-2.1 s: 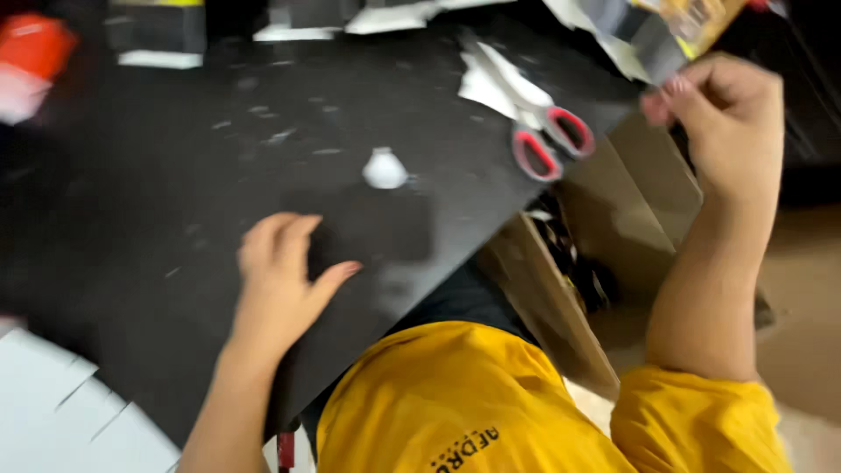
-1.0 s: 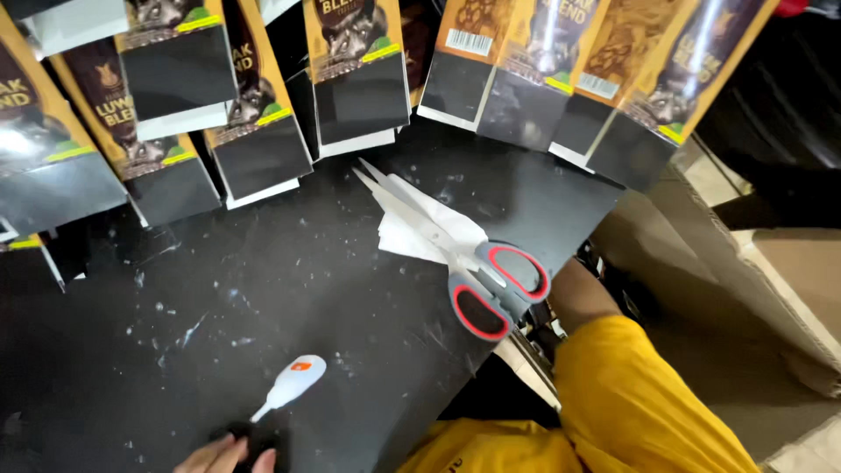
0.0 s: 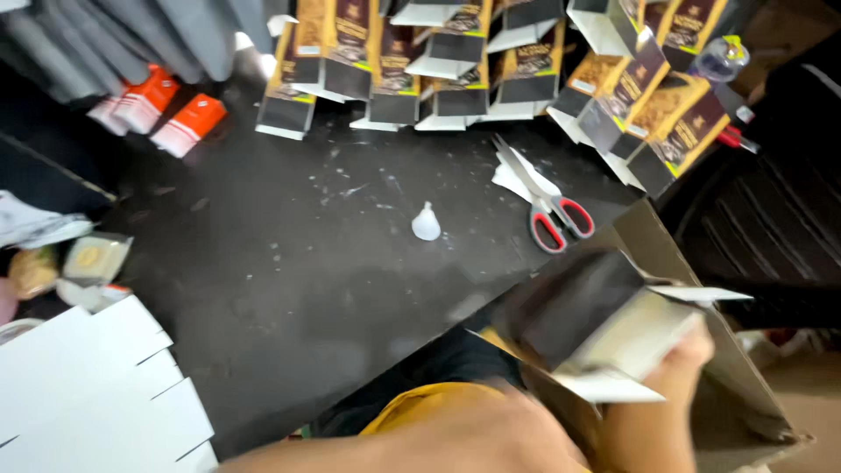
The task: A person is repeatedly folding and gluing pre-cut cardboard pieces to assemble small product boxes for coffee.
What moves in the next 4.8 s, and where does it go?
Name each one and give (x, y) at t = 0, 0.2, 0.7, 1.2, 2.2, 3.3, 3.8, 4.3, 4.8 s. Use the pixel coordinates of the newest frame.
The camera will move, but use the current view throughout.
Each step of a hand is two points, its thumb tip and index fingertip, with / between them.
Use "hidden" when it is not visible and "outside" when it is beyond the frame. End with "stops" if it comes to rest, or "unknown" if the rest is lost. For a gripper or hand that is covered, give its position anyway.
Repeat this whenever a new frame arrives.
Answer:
orange-brown coffee box with black attachment: (607, 326) (422, 253) (328, 267) (350, 260) (349, 302) (339, 275) (330, 262) (318, 253) (315, 251)
small white glue bottle: (426, 223) (426, 223) (426, 223) (426, 223) (426, 223) (426, 223) (426, 223) (446, 224) (404, 280)
right hand: (667, 314)/(639, 280) (494, 321)/(477, 287) (385, 294)/(386, 274) (404, 268)/(403, 275) (396, 299)/(411, 288) (404, 292)/(409, 307) (441, 287)/(427, 279) (454, 235)/(453, 223) (435, 285)/(421, 270)

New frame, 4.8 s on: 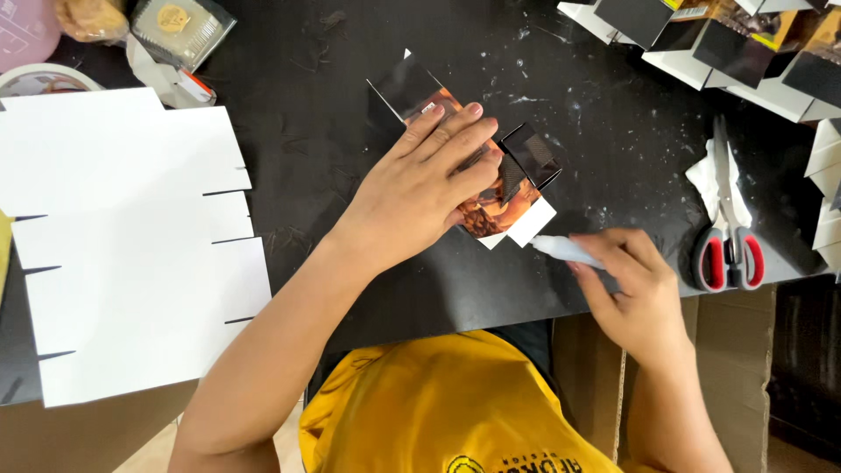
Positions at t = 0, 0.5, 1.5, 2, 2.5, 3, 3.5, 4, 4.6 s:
small white glue bottle: (568, 250) (550, 252) (536, 249) (586, 240) (601, 204) (590, 193) stops
right hand: (581, 264)/(575, 240) (577, 266)/(565, 242) (559, 262)/(550, 241) (597, 251)/(600, 233) (591, 217)/(603, 208) (594, 232)/(617, 222) (554, 244)/(558, 228) (474, 265)/(485, 226) (477, 291)/(489, 240)

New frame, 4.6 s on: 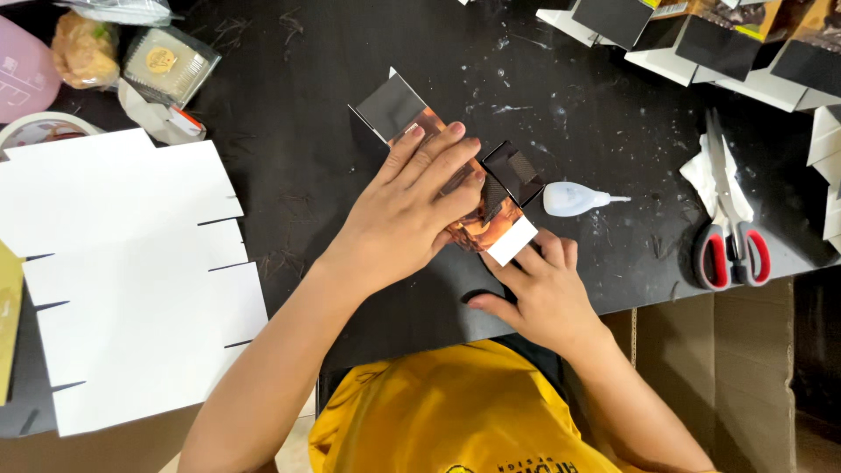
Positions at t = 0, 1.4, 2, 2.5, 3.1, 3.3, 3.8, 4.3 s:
orange-brown coffee box with black attachment: (452, 171) (449, 169) (450, 171) (449, 172) (451, 170) (447, 171) (400, 138) (400, 138)
small white glue bottle: (576, 198) (576, 198) (576, 198) (576, 198) (576, 198) (576, 198) (576, 198) (597, 202)
scissors with red and grey handles: (725, 213) (725, 213) (725, 213) (725, 213) (782, 213) (780, 213) (775, 209) (786, 224)
white tissue: (712, 179) (712, 179) (712, 179) (712, 179) (752, 179) (764, 180) (768, 176) (762, 180)
left hand: (447, 217)/(474, 186) (452, 225)/(475, 182) (450, 231)/(475, 185) (450, 237)/(476, 179) (454, 244)/(477, 176) (457, 237)/(472, 167) (520, 244)/(509, 199) (580, 208)/(574, 201)
right hand: (471, 301)/(480, 250) (451, 293)/(467, 243) (478, 280)/(480, 250) (657, 266)/(666, 255) (779, 259)/(793, 233) (743, 246)/(750, 231) (752, 238)/(790, 219) (785, 254)/(813, 236)

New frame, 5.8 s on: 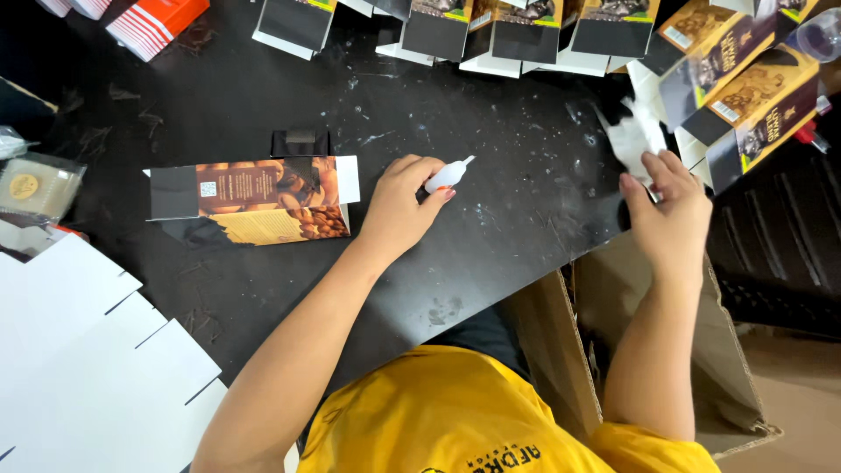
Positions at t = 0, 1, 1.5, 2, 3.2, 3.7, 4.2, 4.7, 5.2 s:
orange-brown coffee box with black attachment: (260, 194) (260, 194) (260, 194) (260, 194) (260, 194) (260, 194) (260, 194) (260, 194) (266, 223)
small white glue bottle: (447, 176) (448, 176) (448, 180) (449, 177) (478, 186) (504, 183) (511, 182) stops
white tissue: (636, 139) (546, 154) (603, 138) (515, 173) (529, 185) (624, 142) (558, 161) (571, 171) (571, 171)
left hand: (448, 190)/(448, 181) (449, 192)/(447, 177) (449, 192)/(448, 181) (450, 192)/(446, 176) (484, 200)/(481, 182) (505, 200)/(499, 183) (508, 234)/(513, 208) (333, 255)/(305, 165) (339, 245)/(327, 191)
right hand: (627, 179)/(643, 156) (555, 179)/(551, 159) (608, 154)/(603, 165) (519, 193)/(512, 181) (547, 198)/(540, 203) (636, 154)/(633, 142) (579, 178)/(574, 158) (481, 288)/(492, 240) (424, 295)/(420, 255)

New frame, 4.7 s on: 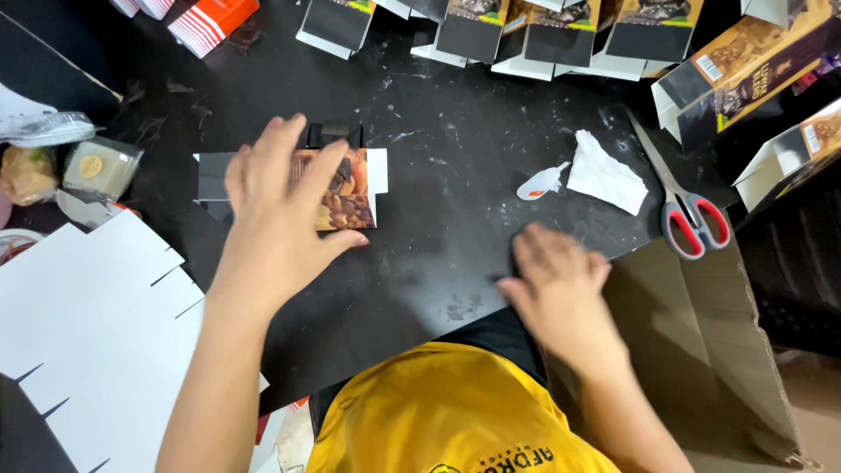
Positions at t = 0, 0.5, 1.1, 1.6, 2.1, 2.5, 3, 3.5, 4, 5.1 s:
orange-brown coffee box with black attachment: (300, 184) (301, 207) (421, 300) (384, 341) (407, 266) (420, 235) (390, 242) (403, 220) (390, 251) (375, 216)
left hand: (361, 241)/(341, 153) (367, 233)/(359, 179) (431, 356)/(414, 320) (376, 283)/(412, 258) (396, 303)/(387, 218) (410, 293)/(345, 196) (439, 303)/(361, 206) (411, 237)/(351, 211) (356, 247)/(365, 250) (393, 242)/(363, 192)
right hand: (503, 284)/(518, 238) (447, 288)/(444, 248) (478, 256)/(429, 191) (484, 372)/(464, 310) (469, 315)/(470, 168) (481, 280)/(508, 164) (447, 202)/(440, 172) (465, 227)/(469, 227) (451, 243)/(467, 246) (449, 244)/(444, 245)

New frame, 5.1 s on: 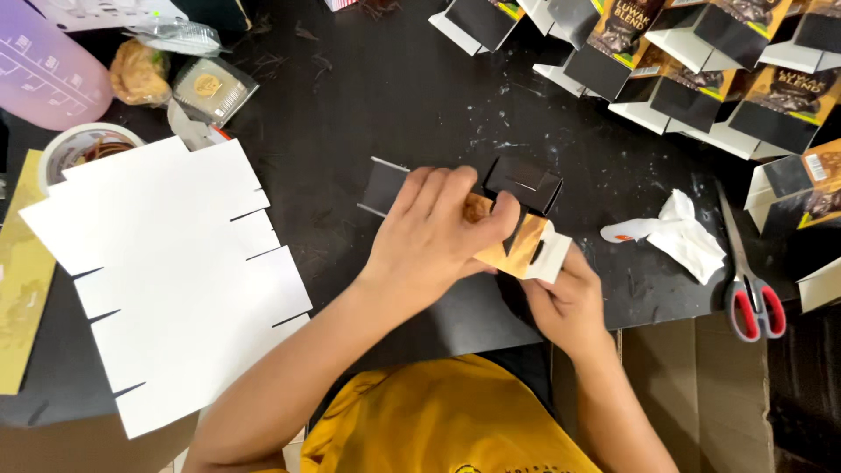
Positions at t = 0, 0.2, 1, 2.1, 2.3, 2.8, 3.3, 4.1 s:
orange-brown coffee box with black attachment: (489, 221) (510, 239) (468, 197) (467, 197) (463, 191) stops
small white glue bottle: (627, 231) (627, 231) (627, 231) (634, 241) (609, 257) (539, 266) (534, 265) (518, 269)
left hand: (520, 253)/(507, 196) (522, 258)/(518, 219) (465, 230)/(504, 205) (453, 243)/(498, 197) (450, 238)/(495, 195) stops
right hand: (530, 265)/(527, 265) (542, 260)/(546, 262) (485, 291)/(493, 267) (617, 244)/(620, 236) (594, 267)/(598, 254) (567, 269)/(550, 252) (559, 274)/(547, 254) (549, 276)/(533, 256)

